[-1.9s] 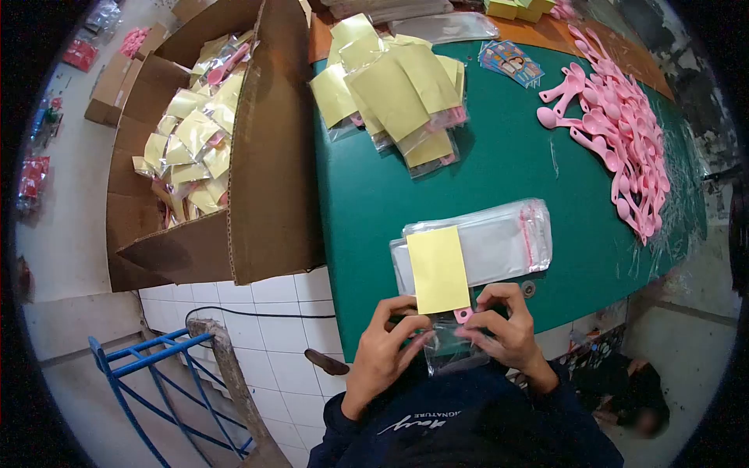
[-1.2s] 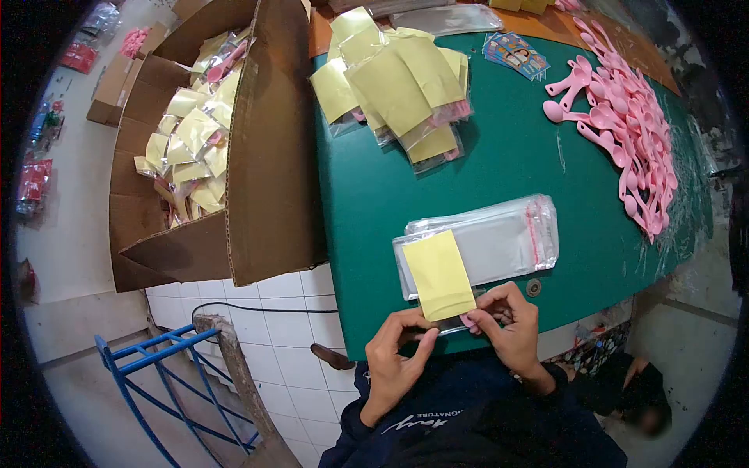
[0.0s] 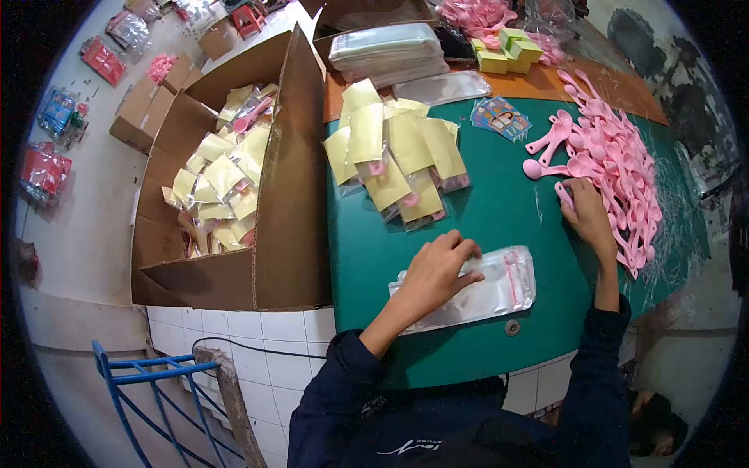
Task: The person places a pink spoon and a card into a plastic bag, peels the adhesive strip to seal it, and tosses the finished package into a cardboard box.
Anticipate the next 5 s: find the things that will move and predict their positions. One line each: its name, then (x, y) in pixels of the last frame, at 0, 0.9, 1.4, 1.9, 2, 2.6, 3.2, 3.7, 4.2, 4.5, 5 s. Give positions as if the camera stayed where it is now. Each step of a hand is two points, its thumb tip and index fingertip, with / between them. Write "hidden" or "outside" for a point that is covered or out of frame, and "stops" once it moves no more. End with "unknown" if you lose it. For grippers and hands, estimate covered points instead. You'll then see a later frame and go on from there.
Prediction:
clear plastic bag: (470, 290) (461, 288) (468, 280) (463, 281) (453, 278) (425, 265) (431, 257) (446, 260) (442, 271) (437, 281) (440, 289)
pink plastic spoon: (570, 201) (522, 230) (514, 234) (462, 280) (450, 295) (424, 282) (428, 261) (442, 272) (432, 287) (426, 294) (442, 295)
picture card with yellow back: (503, 118) (503, 118) (503, 118) (503, 118) (503, 118) (506, 119) (475, 195) (467, 240) (448, 256) (440, 268) (439, 273)
left hand: (477, 272)/(471, 255) (473, 258)/(465, 248) (474, 249)/(472, 230) (460, 238)/(482, 242) (448, 233)/(474, 233) (400, 220)/(429, 227) (414, 220)/(430, 217) (441, 234)/(442, 214) (414, 293)/(401, 224) (405, 295)/(384, 229) (404, 304)/(380, 251)
right hand: (566, 200)/(569, 186) (538, 208)/(535, 200) (533, 215)/(535, 201) (523, 233)/(497, 225) (518, 185)/(494, 194) (518, 126)/(523, 109) (502, 173)/(474, 150) (482, 232)/(466, 211) (462, 260)/(467, 240) (473, 266)/(478, 256) (482, 277)/(485, 267)

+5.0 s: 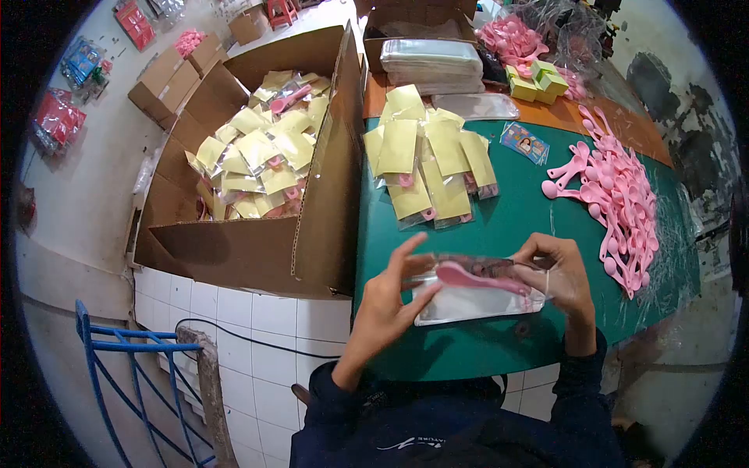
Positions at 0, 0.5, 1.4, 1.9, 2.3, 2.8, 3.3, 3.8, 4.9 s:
clear plastic bag: (477, 275) (458, 271) (455, 283) (458, 292) (460, 304) (457, 298) (456, 301) (457, 300) (434, 138)
pink plastic spoon: (477, 281) (472, 282) (469, 298) (471, 306) (474, 324) (472, 332) (471, 334) (471, 332) (447, 165)
picture card with yellow back: (470, 264) (456, 255) (456, 266) (457, 271) (459, 286) (459, 291) (457, 294) (458, 292) (434, 133)
left hand: (438, 289)/(423, 236) (441, 335)/(428, 295) (439, 326)/(440, 298) (438, 337)/(454, 330) (449, 346)/(447, 331) (446, 335)/(439, 330) (443, 336)/(441, 326) (444, 334)/(441, 300) (424, 171)/(412, 143)
right hand: (511, 269)/(513, 262) (466, 347)/(470, 328) (533, 349)/(535, 332) (481, 334)/(487, 303) (479, 341)/(486, 331) (481, 325)/(487, 322) (480, 326)/(486, 312) (506, 310)/(505, 294) (585, 193)/(578, 179)

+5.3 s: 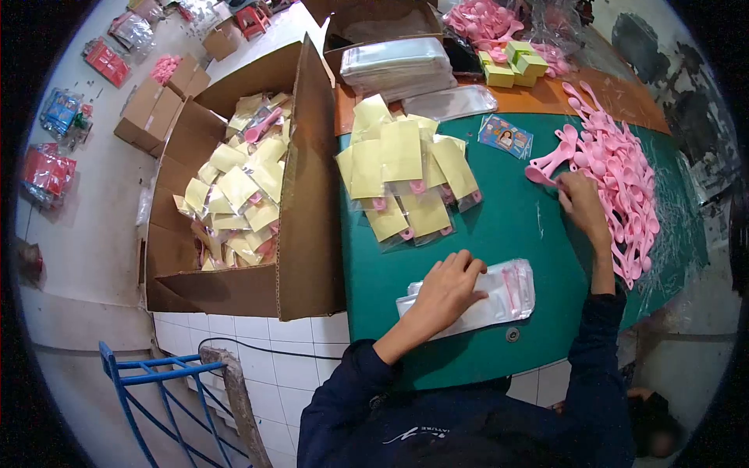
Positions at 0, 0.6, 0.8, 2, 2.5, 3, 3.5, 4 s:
clear plastic bag: (472, 300) (467, 305) (459, 300) (451, 288) (435, 281) (440, 283) (448, 287) (460, 301)
pink plastic spoon: (548, 180) (519, 261) (517, 245) (446, 299) (430, 294) (432, 294) (438, 298) (454, 318)
picture card with yellow back: (506, 137) (506, 137) (506, 137) (506, 137) (508, 133) (484, 242) (483, 258) (466, 296)
left hand: (482, 290)/(481, 271) (475, 277)/(469, 268) (466, 269)/(461, 259) (451, 253)/(473, 258) (423, 245)/(448, 242) (431, 247)/(449, 248) (444, 262)/(457, 262) (447, 316)/(432, 248)
right hand: (563, 195)/(560, 184) (528, 245)/(528, 233) (531, 226)/(532, 212) (499, 249)/(475, 249) (521, 139)/(528, 127) (514, 216)/(493, 200) (507, 243)/(492, 225) (484, 290)/(484, 277)

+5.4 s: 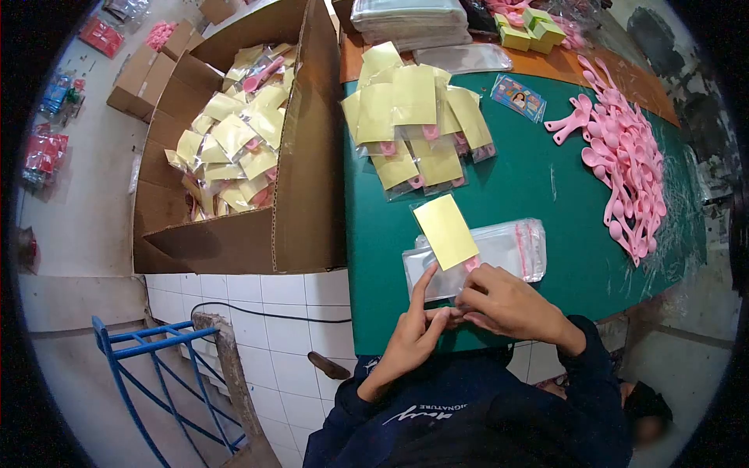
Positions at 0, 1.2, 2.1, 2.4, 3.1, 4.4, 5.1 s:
clear plastic bag: (451, 246) (448, 255) (457, 272) (456, 273) (454, 278) (459, 91) (459, 91)
pink plastic spoon: (470, 262) (463, 272) (476, 304) (475, 303) (472, 308) (472, 115) (472, 115)
picture card with yellow back: (446, 232) (447, 234) (456, 265) (456, 265) (453, 271) (459, 86) (459, 86)
pink plastic spoon: (566, 122) (566, 122) (566, 122) (566, 122) (566, 122) (563, 128) (538, 192)
left hand: (444, 310)/(430, 267) (439, 315)/(448, 304) (446, 322)/(442, 317) (443, 316)/(438, 310) (440, 317)/(428, 294) (490, 248)/(490, 226) (481, 231)/(478, 222)
right hand: (469, 318)/(471, 304) (478, 296)/(468, 278) (481, 306)/(484, 305) (483, 298)/(488, 293) (481, 304)/(480, 277) (560, 134)/(552, 123) (563, 168)/(561, 151)

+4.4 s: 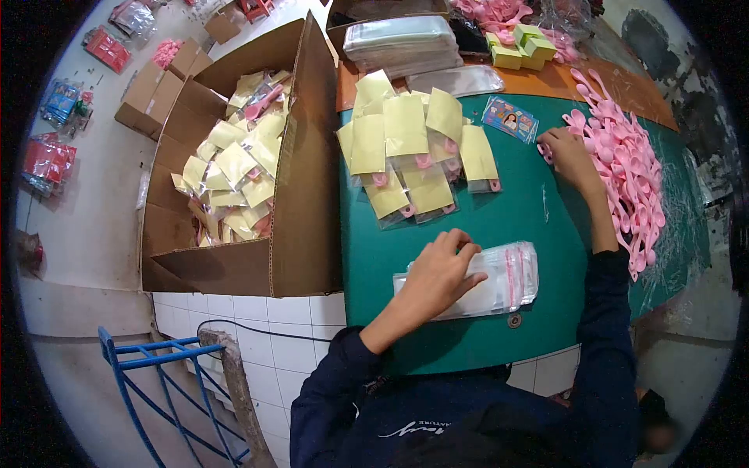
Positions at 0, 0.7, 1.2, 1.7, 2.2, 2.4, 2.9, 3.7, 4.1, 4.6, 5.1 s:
clear plastic bag: (474, 281) (466, 282) (454, 268) (457, 268) (440, 270) (435, 264) (434, 263) (440, 272) (450, 270) (458, 272) (452, 269)
pink plastic spoon: (556, 146) (526, 215) (504, 216) (488, 233) (435, 280) (430, 276) (427, 276) (435, 283) (442, 282) (451, 291) (443, 282)
picture card with yellow back: (510, 121) (510, 121) (510, 121) (510, 121) (510, 121) (509, 119) (511, 117) (510, 213) (500, 241) (481, 260) (457, 257)
left hand: (478, 273)/(478, 252) (469, 257)/(466, 248) (462, 245)/(454, 225) (465, 242)/(462, 220) (438, 226)/(464, 231) (424, 222)/(450, 223) (429, 222)/(453, 223) (452, 239)/(468, 238) (457, 245)/(465, 252) (469, 256)/(472, 223) (422, 293)/(419, 232)
right hand: (552, 154)/(543, 143) (548, 192)/(546, 175) (538, 200)/(539, 182) (514, 212)/(515, 193) (499, 210)/(484, 209) (519, 114)/(522, 98) (531, 107)/(532, 95) (529, 211)/(509, 184) (519, 236)/(496, 218) (485, 254)/(471, 229) (480, 257)/(486, 238)

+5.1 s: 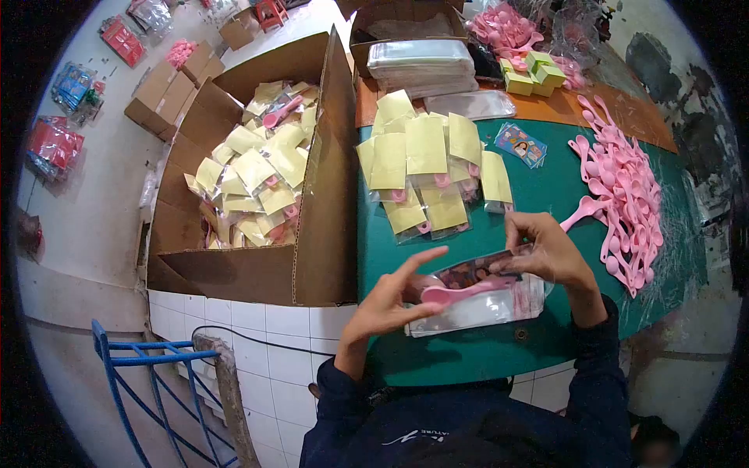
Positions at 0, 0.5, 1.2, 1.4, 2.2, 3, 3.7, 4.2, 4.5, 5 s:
clear plastic bag: (472, 281) (467, 292) (450, 281) (450, 282) (450, 302) (445, 292) (452, 310) (449, 307) (447, 309) (429, 205)
pink plastic spoon: (466, 291) (464, 302) (468, 296) (468, 297) (471, 324) (460, 306) (471, 327) (471, 334) (469, 336) (455, 235)
picture card with yellow back: (474, 271) (463, 286) (445, 268) (446, 267) (447, 293) (441, 274) (450, 293) (448, 299) (446, 300) (428, 200)
left hand: (440, 304)/(439, 246) (434, 311)/(425, 257) (438, 345)/(423, 310) (436, 347)/(422, 309) (446, 343)/(428, 304) (432, 335)/(419, 303) (437, 349)/(436, 337) (442, 349)/(436, 345) (440, 348)/(431, 336) (424, 247)/(415, 212)
right hand: (496, 271)/(502, 254) (496, 284)/(507, 280) (467, 351)/(466, 334) (456, 354)/(457, 340) (452, 368)/(455, 359) (621, 215)/(625, 203) (476, 345)/(482, 336) (476, 333)/(481, 329) (474, 333)/(479, 315) (577, 231)/(567, 215)

